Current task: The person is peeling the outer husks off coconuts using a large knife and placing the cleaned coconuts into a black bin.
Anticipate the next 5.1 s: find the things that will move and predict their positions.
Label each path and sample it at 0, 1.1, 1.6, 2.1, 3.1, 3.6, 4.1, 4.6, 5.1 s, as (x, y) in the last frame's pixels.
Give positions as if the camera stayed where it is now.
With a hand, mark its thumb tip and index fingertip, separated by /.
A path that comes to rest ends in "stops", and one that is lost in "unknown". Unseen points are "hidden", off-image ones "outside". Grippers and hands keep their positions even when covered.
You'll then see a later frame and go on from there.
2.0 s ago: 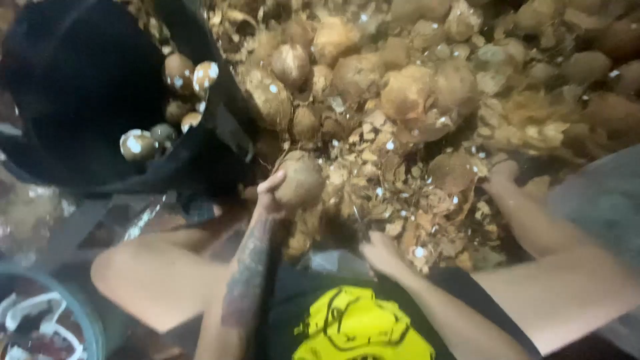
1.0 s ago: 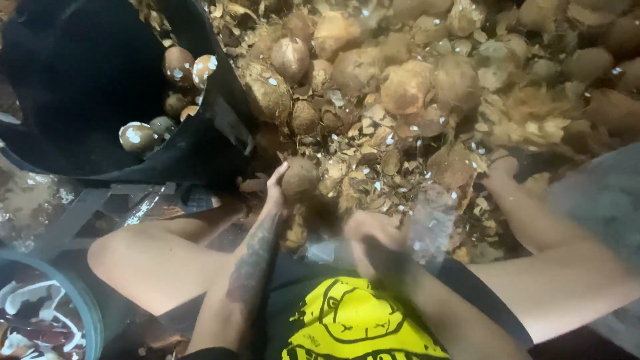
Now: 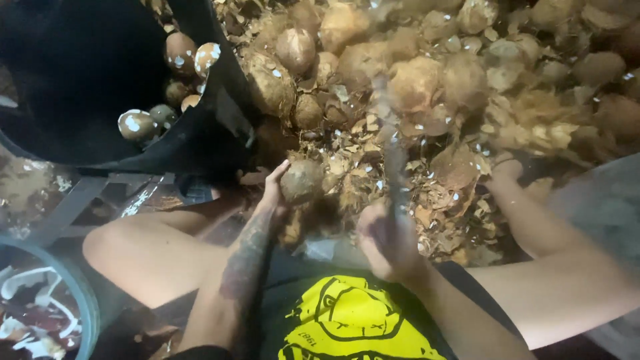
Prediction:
brown coconut: (301, 181) (300, 173) (301, 165) (307, 173) (306, 175) (302, 160) (309, 166) (305, 164) (310, 168)
large curved knife: (394, 165) (370, 168) (350, 168) (338, 202) (337, 187) (356, 211) (328, 202) (351, 222) (431, 165)
left hand: (286, 162)/(298, 167) (288, 155)/(300, 160) (266, 149)/(292, 146) (302, 160)/(303, 151) (287, 154)/(303, 156) (278, 145)/(295, 143) (299, 152)/(302, 152) (295, 143)/(305, 147) (302, 156)/(300, 146)
right hand: (350, 231)/(353, 227) (354, 236)/(355, 235) (347, 230)/(349, 221) (345, 242)/(343, 241) (347, 241)/(346, 241) (352, 238)/(353, 239) (338, 247)/(344, 230) (356, 232)/(355, 240) (369, 240)/(370, 231)

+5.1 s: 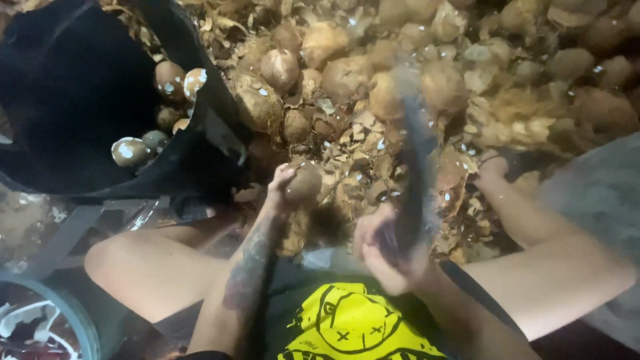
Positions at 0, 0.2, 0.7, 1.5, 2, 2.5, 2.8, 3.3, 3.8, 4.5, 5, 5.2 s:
brown coconut: (302, 183) (299, 179) (298, 182) (296, 179) (289, 173) (286, 174) (296, 178) (63, 66) (133, 117) (129, 129) (118, 122) (120, 114)
large curved knife: (415, 170) (328, 205) (339, 208) (317, 206) (322, 194) (463, 171) (461, 190) (265, 142) (214, 118) (213, 101) (223, 97) (261, 105)
left hand: (293, 172)/(292, 163) (293, 173)/(291, 162) (295, 174)/(290, 162) (296, 179)/(296, 153) (266, 165)/(288, 149) (252, 162)/(284, 156) (275, 163)/(288, 162) outside/(29, 43) (139, 93)/(125, 95) (153, 132)/(126, 113) (149, 127)/(114, 102) (142, 99)/(108, 99)
right hand: (363, 248)/(363, 239) (338, 246)/(344, 227) (342, 240)/(343, 220) (332, 264)/(326, 257) (310, 239)/(320, 242) (367, 262)/(378, 262) (377, 265)/(377, 268) (286, 210)/(290, 208) (249, 156)/(245, 155) (240, 132)/(241, 133) (249, 135)/(244, 133) (274, 149)/(269, 142)

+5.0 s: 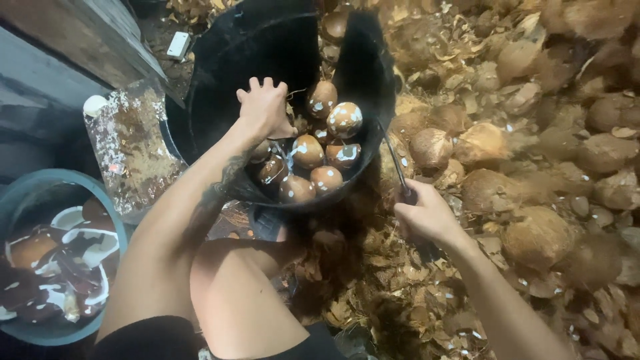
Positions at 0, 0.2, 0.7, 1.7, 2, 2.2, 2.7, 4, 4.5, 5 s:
brown coconut: (272, 115) (282, 114) (411, 236) (399, 268) (399, 265) (397, 265) (392, 261) (413, 276) (401, 266) (411, 271)
large curved knife: (395, 165) (430, 196) (485, 313) (451, 356) (487, 337) (419, 331) (429, 333) (444, 322) (487, 348) (490, 337)
left hand: (294, 133)/(279, 97) (310, 113)/(279, 94) (396, 205)/(420, 213) (389, 235)/(410, 248) (397, 239)/(405, 249) (399, 237)/(404, 246) (386, 231)/(403, 240) (427, 267)/(411, 269) (402, 239)/(410, 248) (403, 247)/(421, 245)
right hand: (398, 215)/(394, 210) (416, 245)/(414, 234) (455, 357)/outside outside outside outside/(409, 350) outside outside outside outside

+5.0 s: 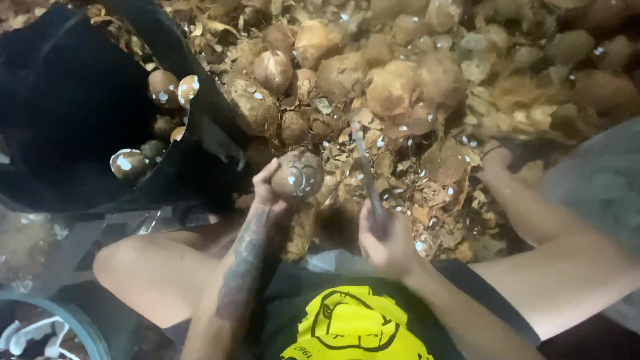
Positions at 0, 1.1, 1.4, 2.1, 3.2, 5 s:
large curved knife: (367, 178) (338, 206) (342, 198) (393, 168) (324, 193) (336, 211)
left hand: (274, 161)/(295, 151) (289, 160)/(297, 151) (285, 165)/(296, 147) (282, 153)/(293, 155) (276, 157)/(297, 157) (287, 146)/(299, 157)
right hand: (357, 221)/(361, 248) (355, 236)/(350, 239) (347, 233)/(345, 248) (371, 214)/(368, 244) (337, 244)/(334, 245) (350, 237)/(348, 240)

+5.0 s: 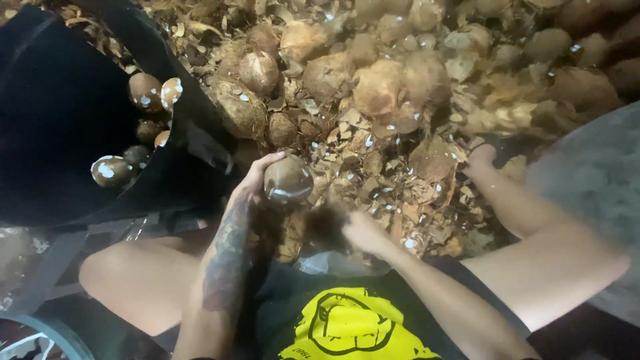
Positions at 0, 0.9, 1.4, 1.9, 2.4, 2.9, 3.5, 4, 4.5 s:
brown coconut: (288, 180) (290, 167) (285, 152) (278, 137) (305, 171) (324, 197) (314, 143) (313, 154) (312, 159)
large curved knife: (335, 212) (342, 194) (333, 182) (345, 173) (389, 176) (397, 180) (396, 176) (386, 190) (347, 194)
left hand: (285, 148)/(296, 159) (267, 154)/(289, 148) (258, 151)/(282, 133) (239, 150)/(273, 124) (298, 154)/(302, 155) (332, 181)/(315, 173) (297, 131)/(294, 129) (289, 148)/(293, 145) (300, 165)/(291, 154)
right hand: (349, 238)/(347, 241) (328, 232)/(337, 238) (321, 236)/(322, 242) (337, 225)/(338, 237) (365, 218)/(363, 234) (384, 209)/(380, 213) (381, 206)/(376, 219) (383, 211)/(377, 206) (345, 221)/(349, 237)

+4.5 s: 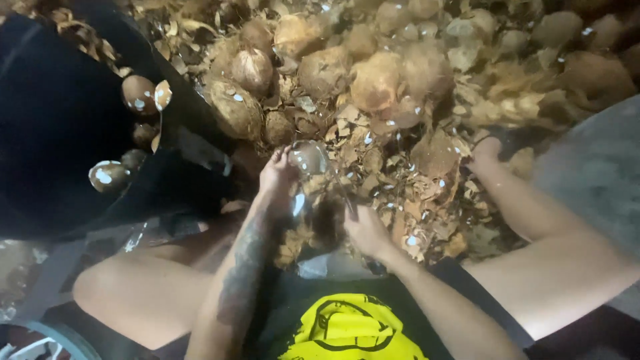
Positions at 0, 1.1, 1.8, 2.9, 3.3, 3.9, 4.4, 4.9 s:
large curved knife: (343, 195) (394, 158) (371, 151) (338, 208) (337, 204) (336, 198) (333, 178) (387, 174)
coconut shell piece with white flesh: hidden (357, 166) (319, 181) (308, 174) (310, 173) (318, 169) (303, 157) (264, 196)
left hand: (297, 165)/(287, 154) (281, 200)/(280, 194) (308, 148)/(338, 157) (291, 140)/(318, 151) (300, 145)/(316, 161) (309, 145)/(317, 157) (288, 162)/(312, 153) (269, 187)/(275, 189)
right hand: (342, 222)/(346, 238) (373, 172)/(373, 175) (352, 169)/(341, 190) (327, 211)/(319, 194) (324, 213)/(318, 201) (325, 206)/(318, 195) (336, 183)/(337, 167) (376, 141)/(386, 138)

